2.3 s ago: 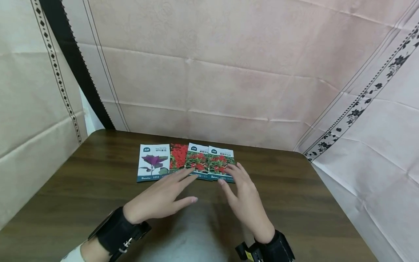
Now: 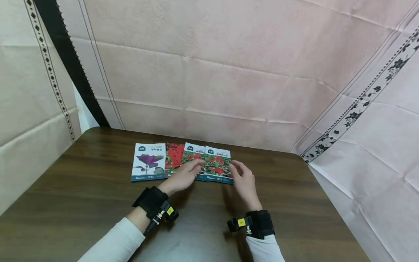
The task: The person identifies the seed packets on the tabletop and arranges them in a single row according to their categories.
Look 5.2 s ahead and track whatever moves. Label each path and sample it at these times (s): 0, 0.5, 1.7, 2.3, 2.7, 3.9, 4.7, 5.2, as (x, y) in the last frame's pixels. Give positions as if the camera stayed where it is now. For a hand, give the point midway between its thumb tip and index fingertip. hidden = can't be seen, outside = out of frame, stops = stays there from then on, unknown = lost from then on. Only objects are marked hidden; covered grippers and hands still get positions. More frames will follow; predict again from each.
red balsam seed packet with white header: (217, 164) (217, 164) (217, 164) (217, 163) (217, 163) (218, 156) (195, 154) (180, 161)
left hand: (203, 165) (205, 163) (205, 163) (206, 165) (205, 164) (202, 161) (177, 155) (165, 163)

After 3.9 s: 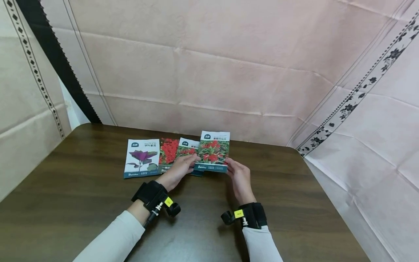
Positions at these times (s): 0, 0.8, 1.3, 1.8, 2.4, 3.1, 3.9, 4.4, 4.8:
red balsam seed packet with white header: (213, 151) (188, 150) (173, 157) (163, 179) (145, 194) (126, 205) (122, 210) stops
left hand: (197, 157) (170, 152) (158, 159) (150, 175) (135, 179) (121, 191) (119, 196) stops
right hand: (227, 159) (206, 159) (193, 165) (185, 168) (157, 187) (135, 200) (131, 207) (132, 206) (135, 206)

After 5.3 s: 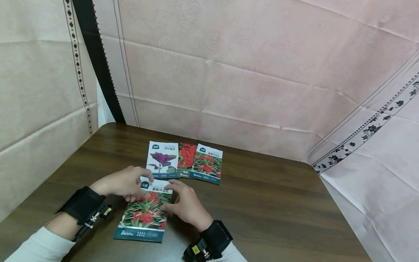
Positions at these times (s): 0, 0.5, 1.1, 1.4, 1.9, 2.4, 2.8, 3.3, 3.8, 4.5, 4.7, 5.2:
left hand: (150, 189) (167, 179) (183, 174) (189, 171) (200, 167) (197, 165) (197, 163) (196, 162) (196, 163) (195, 166) stops
right hand: (161, 197) (184, 175) (205, 161) (211, 159) (213, 158) (214, 158) (214, 160) (214, 163) (214, 165) (212, 168) stops

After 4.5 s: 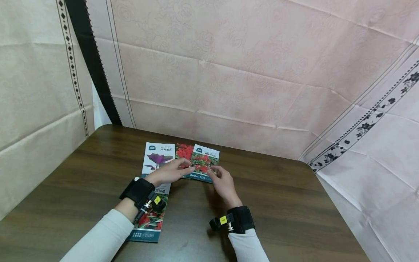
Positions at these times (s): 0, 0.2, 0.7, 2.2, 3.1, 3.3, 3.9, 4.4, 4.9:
right hand: (208, 168) (207, 169) (206, 169) (205, 171) (203, 173) (203, 173) (205, 172) (215, 166) (222, 163)

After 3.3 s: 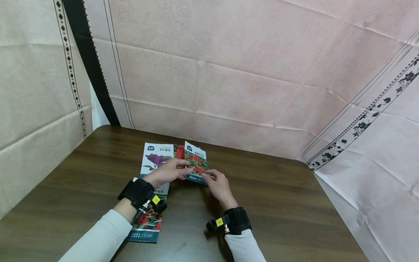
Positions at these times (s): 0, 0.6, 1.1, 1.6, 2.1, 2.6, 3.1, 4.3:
red balsam seed packet with white header: (196, 162) (197, 162) (203, 162) (208, 161) (208, 161) (207, 160) (200, 161) (194, 180)
left hand: (191, 166) (190, 165) (193, 163) (196, 163) (195, 164) (192, 166) (186, 166) (176, 178)
right hand: (202, 173) (204, 171) (213, 166) (220, 163) (218, 163) (218, 162) (214, 161) (213, 176)

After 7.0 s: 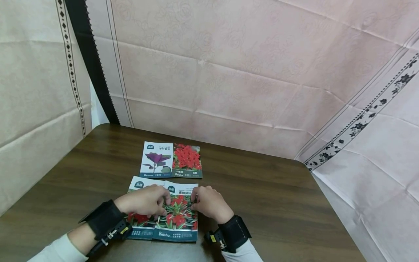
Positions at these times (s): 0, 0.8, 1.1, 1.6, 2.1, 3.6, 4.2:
left hand: (167, 211) (168, 210) (167, 209) (169, 207) (170, 205) (176, 153) (175, 155)
right hand: (189, 206) (189, 206) (189, 205) (186, 202) (187, 197) (201, 153) (202, 158)

